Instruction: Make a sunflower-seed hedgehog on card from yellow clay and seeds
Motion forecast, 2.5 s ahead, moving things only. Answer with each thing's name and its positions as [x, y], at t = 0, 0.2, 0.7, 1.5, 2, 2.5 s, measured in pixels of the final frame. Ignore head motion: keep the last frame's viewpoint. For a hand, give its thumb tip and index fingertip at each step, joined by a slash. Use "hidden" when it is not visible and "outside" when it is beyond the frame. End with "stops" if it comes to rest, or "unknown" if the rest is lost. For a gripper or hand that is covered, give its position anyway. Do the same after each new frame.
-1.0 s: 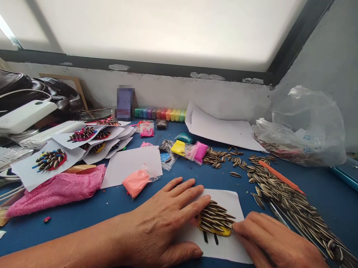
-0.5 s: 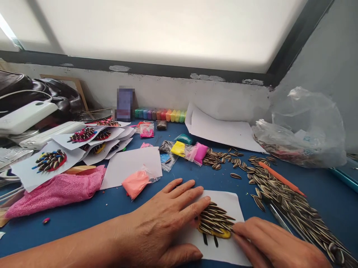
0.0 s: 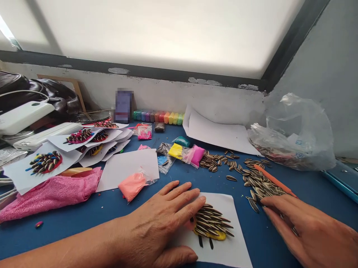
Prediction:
left hand: [197, 265]/[206, 200] [198, 263]/[206, 199] [196, 255]/[204, 197] [194, 258]/[203, 197] [195, 253]/[205, 197] [196, 256]/[205, 197]
right hand: [264, 210]/[259, 203] [259, 206]/[254, 200] [252, 202]/[248, 202] [273, 194]/[264, 190] [279, 196]/[265, 187] [260, 194]/[253, 184]

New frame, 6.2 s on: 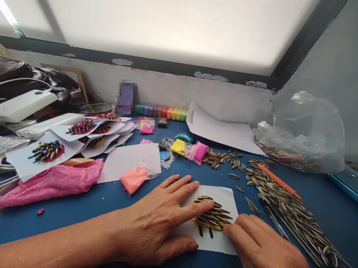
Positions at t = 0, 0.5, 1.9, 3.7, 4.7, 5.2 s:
striped sunflower seed: [240, 189] [240, 189] [244, 212] hidden hidden [222, 230]
left hand: [194, 248]/[215, 205] [194, 248]/[211, 197] stops

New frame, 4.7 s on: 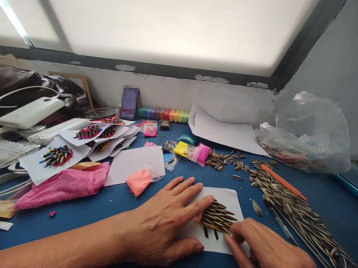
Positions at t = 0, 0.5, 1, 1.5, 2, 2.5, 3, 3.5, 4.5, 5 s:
left hand: [201, 253]/[214, 200] [203, 251]/[215, 198] [208, 266]/[214, 195] [207, 258]/[208, 193] [206, 259]/[209, 192] [211, 249]/[213, 188] [206, 253]/[213, 189] [207, 260]/[213, 193] outside/[202, 191] [196, 226]/[194, 170]

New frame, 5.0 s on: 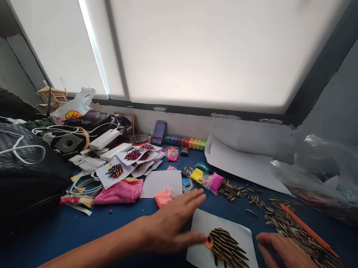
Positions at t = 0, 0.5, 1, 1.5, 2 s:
small bag of yellow clay: [197, 176] [210, 182] [230, 192] [223, 196] [238, 214]
left hand: [203, 243]/[205, 197] [210, 179]/[210, 171] [247, 185]/[241, 189] [217, 175]/[216, 169] [213, 180]/[213, 172]

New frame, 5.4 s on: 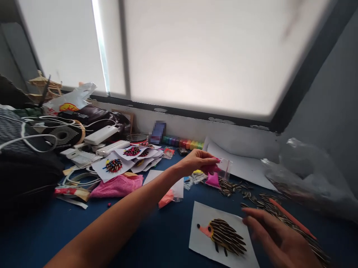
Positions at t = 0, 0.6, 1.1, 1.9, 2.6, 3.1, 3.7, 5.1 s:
small bag of hot-pink clay: [217, 167] [244, 204] [243, 205] [234, 175] [225, 172] [225, 173] [222, 173] [223, 181]
left hand: [219, 160]/[218, 163] [250, 195]/[243, 200] [248, 197]/[243, 201] [240, 164]/[234, 173] [230, 161]/[223, 169] [234, 167]/[226, 169] [228, 170]/[223, 171] [239, 176]/[228, 178]
right hand: [246, 215]/[239, 208] [260, 206]/[252, 213] [251, 210]/[244, 215] [235, 178]/[238, 184] [234, 171]/[238, 179] [231, 172]/[229, 176] [235, 172]/[229, 171] [229, 179]/[226, 179]

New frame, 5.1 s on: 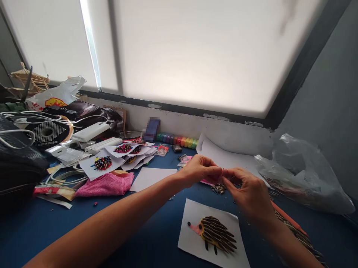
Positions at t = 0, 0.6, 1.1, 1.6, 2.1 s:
small bag of hot-pink clay: [214, 177] [214, 178] [202, 176] [202, 174] [202, 185]
left hand: [231, 172]/[220, 175] [226, 173]/[221, 172] [224, 156]/[222, 172] [231, 163]/[222, 168] [238, 177]/[230, 184]
right hand: [221, 176]/[219, 176] [223, 177]/[221, 181] [226, 167]/[226, 161] [224, 167]/[222, 167] [243, 199]/[241, 204]

